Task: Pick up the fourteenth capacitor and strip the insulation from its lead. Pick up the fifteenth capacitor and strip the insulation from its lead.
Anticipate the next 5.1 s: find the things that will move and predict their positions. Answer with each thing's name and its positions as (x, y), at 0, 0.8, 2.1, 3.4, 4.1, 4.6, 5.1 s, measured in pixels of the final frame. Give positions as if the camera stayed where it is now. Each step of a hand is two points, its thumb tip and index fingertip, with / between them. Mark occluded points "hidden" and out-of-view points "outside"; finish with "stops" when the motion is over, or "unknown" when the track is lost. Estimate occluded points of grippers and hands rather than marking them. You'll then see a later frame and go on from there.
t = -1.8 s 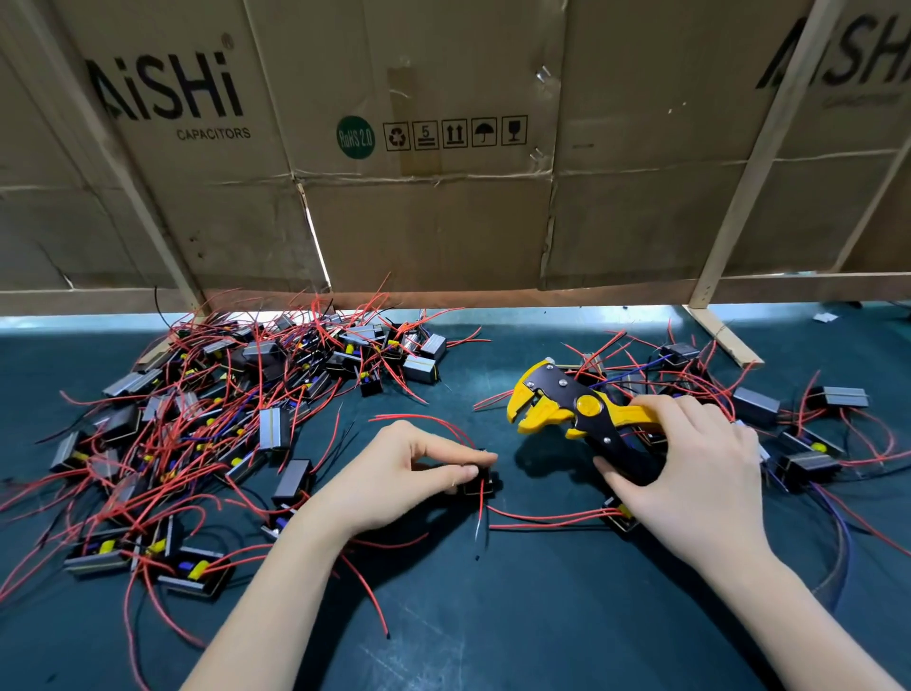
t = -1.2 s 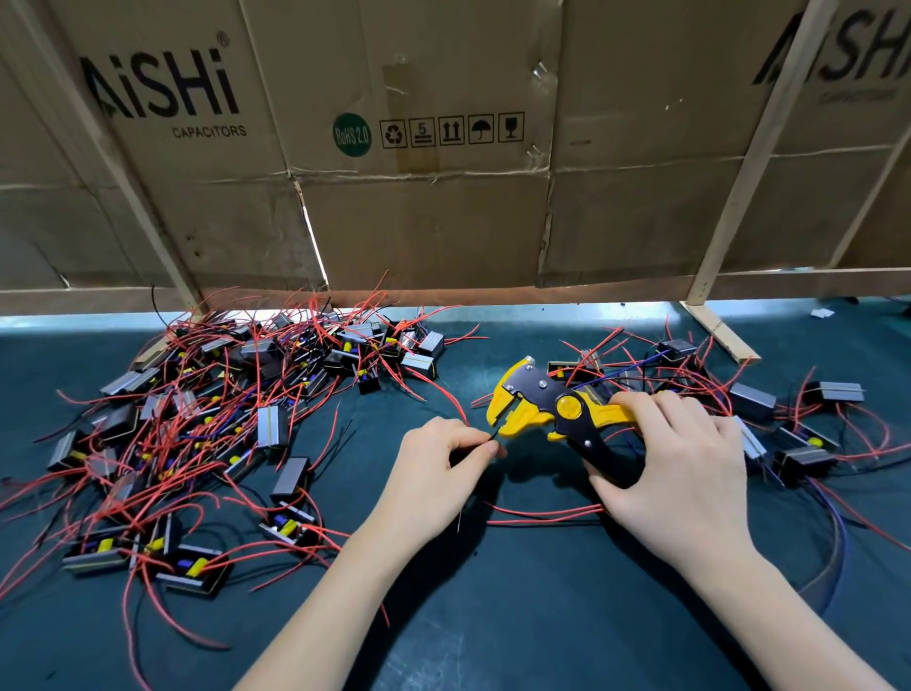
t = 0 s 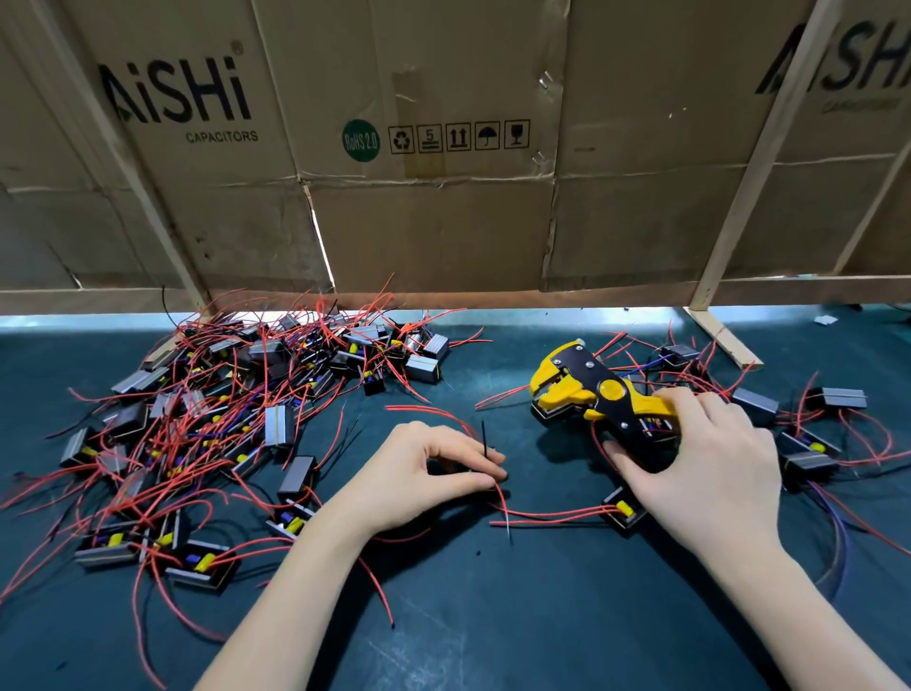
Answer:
yellow and black wire stripper: (611, 393) (591, 405) (577, 409) (580, 429) (596, 405) (609, 396) (617, 390)
black capacitor with red leads: hidden hidden hidden hidden hidden (381, 373) (437, 490)
left hand: (491, 480)/(498, 474) (459, 482)/(495, 481) (501, 454)/(491, 478) (358, 406)/(367, 393) (403, 412)/(391, 360) (411, 372)/(422, 356) (400, 387)/(408, 391)
right hand: (614, 445)/(664, 414) (601, 460)/(640, 420) (593, 464)/(627, 436) (588, 474)/(581, 502) (583, 467)/(599, 446) (594, 456)/(608, 442) (599, 449)/(610, 433)

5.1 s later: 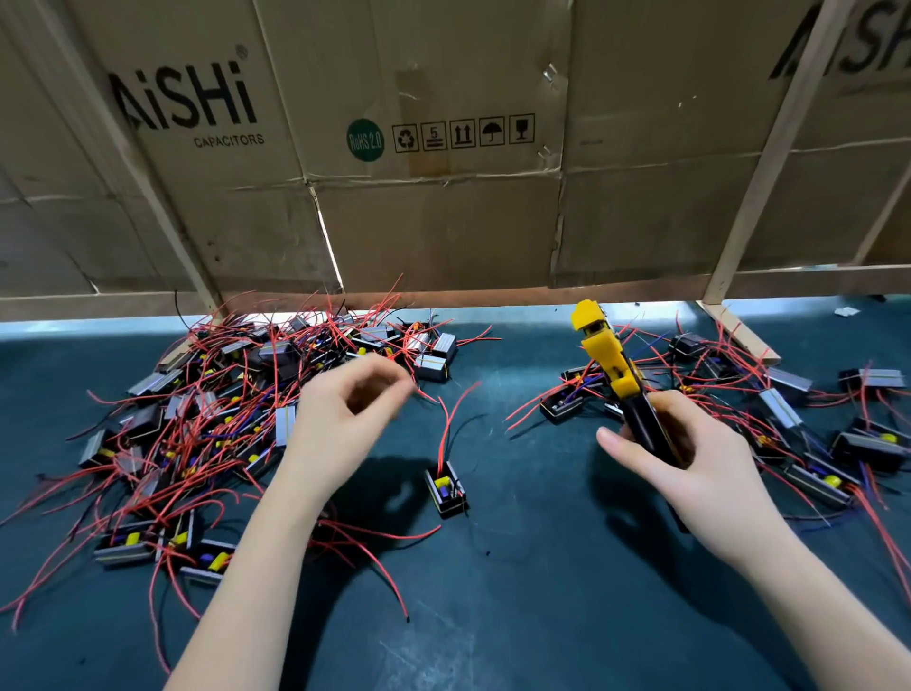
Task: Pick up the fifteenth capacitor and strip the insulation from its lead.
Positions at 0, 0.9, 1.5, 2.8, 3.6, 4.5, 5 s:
yellow and black wire stripper: (626, 388) (581, 423) (551, 431) (559, 411) (577, 424) (568, 421) (566, 426)
black capacitor with red leads: (446, 489) (476, 486) (481, 491) (480, 490) (469, 489) (488, 475) (493, 482)
left hand: (408, 386)/(415, 390) (494, 472)/(497, 468) (499, 473)/(484, 480) (486, 478)/(491, 469) (483, 469)/(484, 470) (495, 443)/(494, 449) (502, 451)/(496, 458)
right hand: (608, 448)/(620, 431) (608, 473)/(641, 429) (575, 468)/(606, 428) (594, 446)/(623, 403) (613, 471)/(640, 423) (589, 465)/(628, 426) (582, 478)/(622, 437)

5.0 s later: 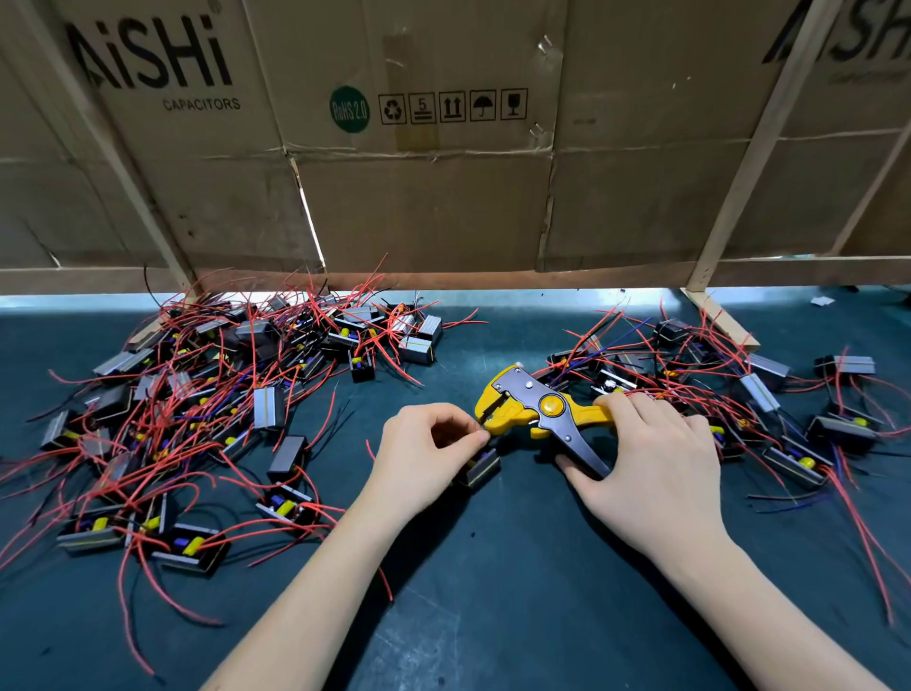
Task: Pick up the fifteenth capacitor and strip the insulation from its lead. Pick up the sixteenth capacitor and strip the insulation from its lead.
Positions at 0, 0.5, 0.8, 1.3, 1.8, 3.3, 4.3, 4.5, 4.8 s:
yellow and black wire stripper: (552, 409) (551, 410) (549, 413) (569, 386) (647, 356) (611, 373) (567, 401) stops
black capacitor with red leads: (478, 464) (476, 464) (475, 463) (476, 439) (509, 386) hidden hidden hidden hidden
black capacitor with red leads: (362, 369) (362, 369) (362, 369) (362, 369) (362, 369) (456, 460) (470, 463) stops
left hand: (488, 434)/(481, 441) (496, 468)/(465, 440) (497, 469)/(465, 441) (483, 471)/(452, 440) (515, 462)/(505, 417) (433, 378)/(424, 394) (485, 444)/(481, 443) stops
right hand: (567, 461)/(607, 420) (574, 455)/(608, 415) (579, 464)/(609, 429) (590, 421)/(632, 383) (647, 409)/(698, 370) (580, 419)/(595, 403) (576, 453)/(611, 412) (581, 449)/(611, 404) (586, 448)/(613, 414)

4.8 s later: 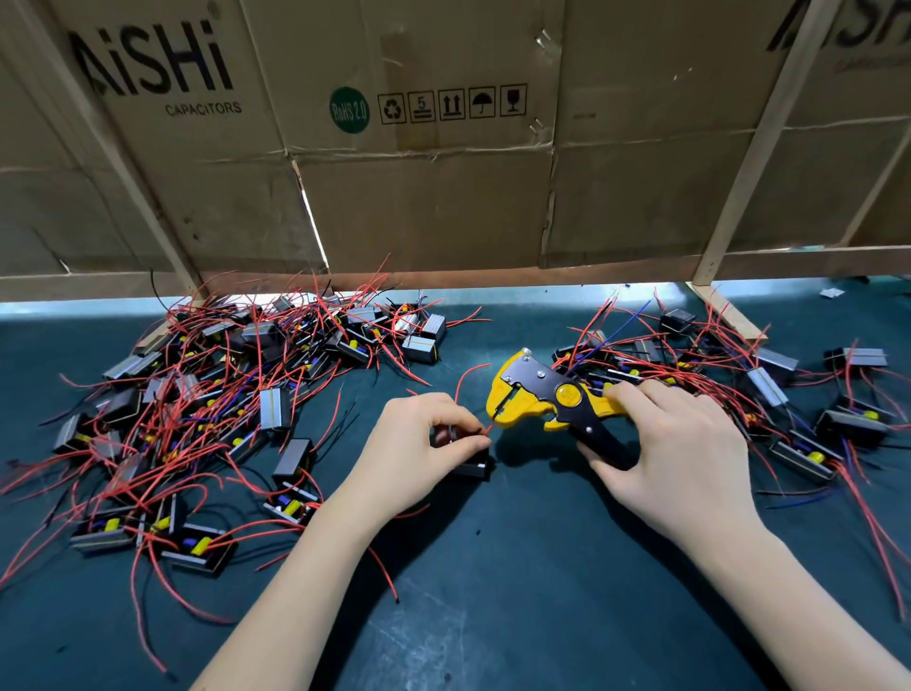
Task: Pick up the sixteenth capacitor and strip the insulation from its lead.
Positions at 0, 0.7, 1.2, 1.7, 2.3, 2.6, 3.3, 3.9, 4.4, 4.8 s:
yellow and black wire stripper: (568, 398) (583, 383) (563, 399) (554, 403) (556, 400) (556, 400) (676, 327) (635, 351) (634, 345) (626, 363)
black capacitor with red leads: (473, 463) (468, 462) (467, 463) (468, 464) (468, 466) (466, 467) (588, 409) stops
black capacitor with red leads: (273, 410) (273, 410) (273, 410) (273, 410) (273, 410) (273, 410) (273, 410) (284, 390) (476, 455) (472, 454)
left hand: (487, 440)/(484, 441) (474, 445)/(476, 445) (474, 445)/(478, 445) (479, 444)/(480, 445) (480, 442)/(477, 445) (477, 443)/(475, 447) (537, 427)/(554, 367) (296, 384)/(277, 367) (514, 452)/(493, 445) (478, 465)/(500, 455)
right hand: (591, 445)/(617, 410) (596, 429)/(631, 388) (595, 438)/(615, 393) (585, 447)/(606, 399) (577, 433)/(604, 404) (581, 436)/(604, 423) (641, 376)/(702, 340) (608, 409)/(599, 395) (611, 400)/(589, 369) (589, 417)/(585, 397)

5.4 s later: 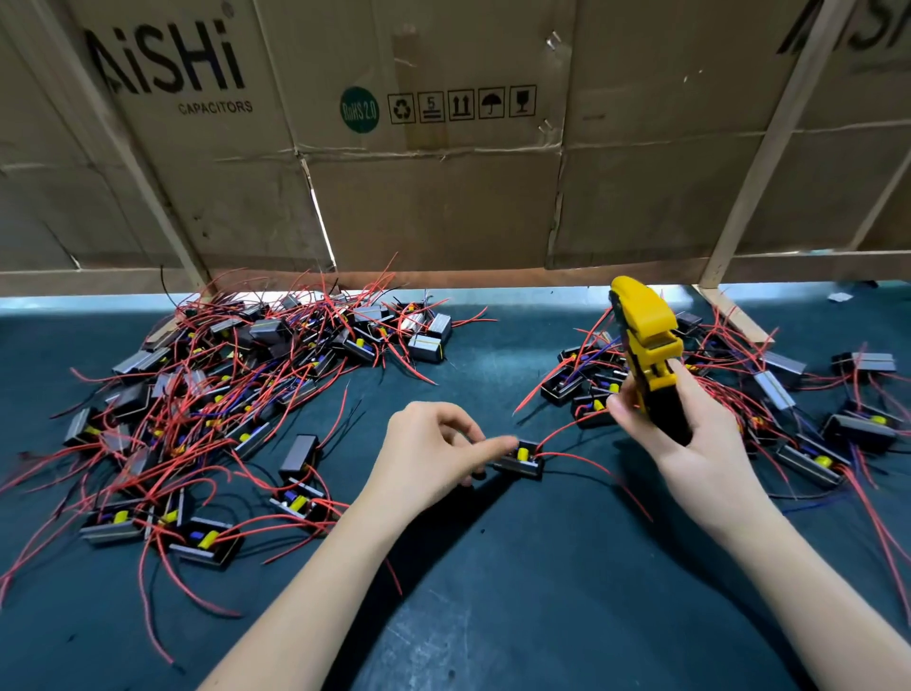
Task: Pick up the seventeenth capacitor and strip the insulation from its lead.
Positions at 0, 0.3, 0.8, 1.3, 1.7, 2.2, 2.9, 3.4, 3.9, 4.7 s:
yellow and black wire stripper: (656, 368) (658, 364) (652, 368) (592, 403) (612, 391) (592, 411) (590, 414) (592, 415) (596, 409) (581, 413)
black capacitor with red leads: (518, 457) (506, 465) (498, 499) (502, 501) (511, 486) stops
left hand: (514, 438)/(482, 452) (495, 455)/(484, 449) (502, 480)/(487, 476) (493, 482)/(474, 478) (514, 452)/(511, 455) (514, 447)/(521, 449) (501, 452)/(501, 453) (503, 454)/(504, 453) (509, 457)/(507, 459) (509, 454)/(506, 460)
right hand: (613, 405)/(621, 400) (620, 402)/(626, 395) (609, 401)/(628, 393) (605, 447)/(625, 402) (627, 440)/(655, 402) (617, 457)/(652, 425) (621, 464)/(650, 432) (623, 473)/(651, 445) (609, 445)/(657, 426) (599, 451)/(640, 437)

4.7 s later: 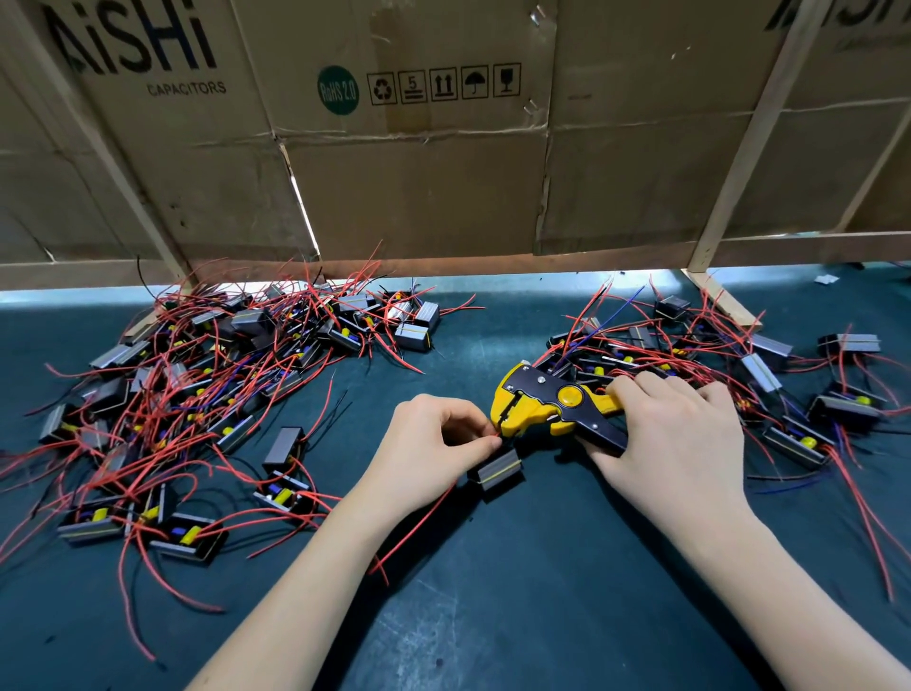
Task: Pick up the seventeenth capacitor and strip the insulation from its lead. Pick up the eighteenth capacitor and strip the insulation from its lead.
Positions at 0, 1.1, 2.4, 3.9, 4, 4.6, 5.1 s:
yellow and black wire stripper: (569, 399) (625, 353) (741, 308) (570, 394) (571, 393) (570, 394) (592, 384)
black capacitor with red leads: (498, 470) (634, 495) (634, 495) hidden hidden hidden hidden
black capacitor with red leads: (285, 447) (285, 447) (425, 424) (448, 435) (448, 434) (449, 435) (434, 431)
left hand: (497, 442)/(493, 448) (502, 422)/(497, 349) (408, 376)/(414, 364) (478, 419)/(479, 430) (478, 419)/(480, 431) (484, 424)/(483, 433) (478, 442)/(474, 441)
right hand: (588, 437)/(628, 421) (612, 385)/(653, 357) (683, 336)/(715, 320) (590, 426)/(625, 386) (586, 420)/(622, 388) (583, 435)/(627, 431) (594, 424)/(643, 399)

